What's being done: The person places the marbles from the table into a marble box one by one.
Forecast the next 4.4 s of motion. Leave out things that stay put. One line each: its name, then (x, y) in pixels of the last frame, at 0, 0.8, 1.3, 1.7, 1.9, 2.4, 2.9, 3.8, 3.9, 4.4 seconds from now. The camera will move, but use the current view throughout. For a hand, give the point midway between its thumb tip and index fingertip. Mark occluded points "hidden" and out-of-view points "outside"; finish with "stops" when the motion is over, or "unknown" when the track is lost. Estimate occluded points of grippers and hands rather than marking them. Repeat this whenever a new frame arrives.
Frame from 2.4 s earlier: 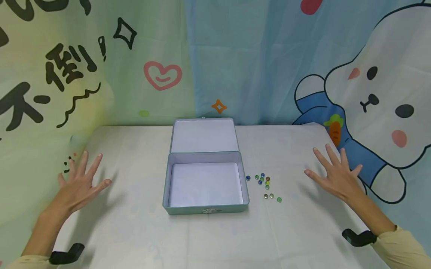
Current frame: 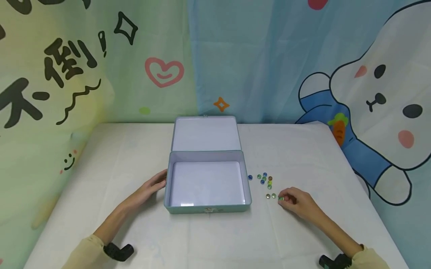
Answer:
green glass marble: (281, 199) (276, 187) (259, 173) (230, 158) (217, 156) (180, 161) (168, 174) (163, 175) (163, 174) (216, 181)
right hand: (282, 198) (278, 188) (264, 174) (238, 160) (227, 157) (196, 162) (183, 174) stops

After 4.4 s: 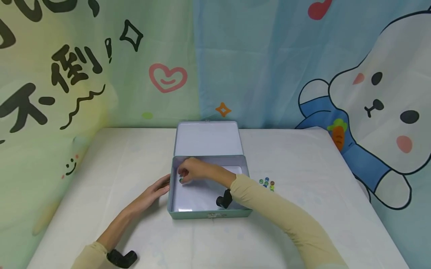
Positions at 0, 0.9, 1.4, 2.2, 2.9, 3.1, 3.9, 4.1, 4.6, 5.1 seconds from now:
pale green glass marble: (276, 200) (276, 200) (276, 200) (276, 200) (277, 200) (277, 200) (277, 200) (277, 200) (280, 191) (277, 186)
right hand: (187, 178) (250, 154) (286, 170) (280, 200) (280, 199) (280, 199) (280, 199) (280, 198) (284, 192) (281, 186)

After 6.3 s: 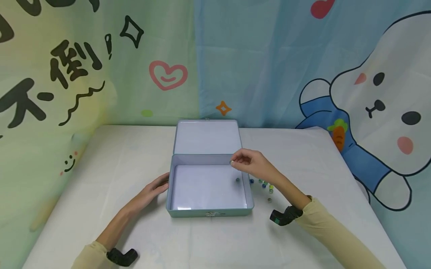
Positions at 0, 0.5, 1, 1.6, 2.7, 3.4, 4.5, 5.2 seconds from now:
pale green glass marble: (232, 161) (191, 162) (174, 174) (177, 176) (223, 181) stops
right hand: (237, 162) (201, 162) (190, 175) (189, 178) (199, 167) (255, 174) (273, 199) (272, 199)

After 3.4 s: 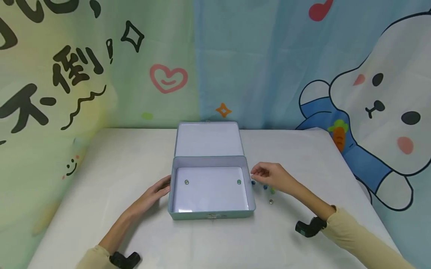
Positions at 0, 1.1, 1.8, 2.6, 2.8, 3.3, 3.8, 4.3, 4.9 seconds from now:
smoky clear glass marble: (271, 201) (271, 200) (271, 200) (270, 186) (267, 181) (248, 163) (210, 162) (187, 173) (183, 181)
right hand: (256, 175) (274, 201) (274, 201) (273, 188) (271, 182) (253, 163) (215, 163) (194, 174) (191, 181)

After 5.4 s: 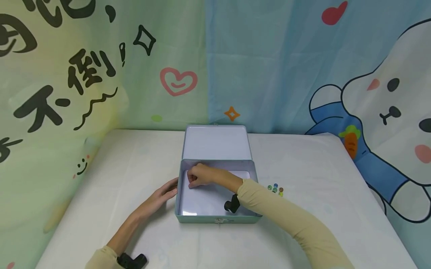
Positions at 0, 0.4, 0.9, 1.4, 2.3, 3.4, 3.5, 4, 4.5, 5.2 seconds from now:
blue glass marble: (261, 188) (261, 188) (261, 188) (261, 188) (261, 187) (266, 178) (267, 177) (260, 167) (243, 159) (216, 160)
right hand: (197, 184) (197, 181) (213, 170) (274, 159) (266, 186) (271, 180) (271, 178) (264, 169) (248, 160) (222, 162)

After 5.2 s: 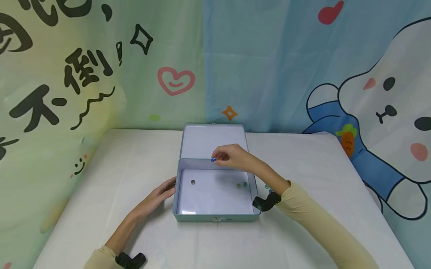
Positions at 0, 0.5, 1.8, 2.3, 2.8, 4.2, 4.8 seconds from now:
blue glass marble: (213, 159) (202, 175) (201, 181) (201, 182) (216, 189) stops
right hand: (220, 161) (209, 176) (208, 182) (208, 181) (210, 172) (282, 197) (283, 196)

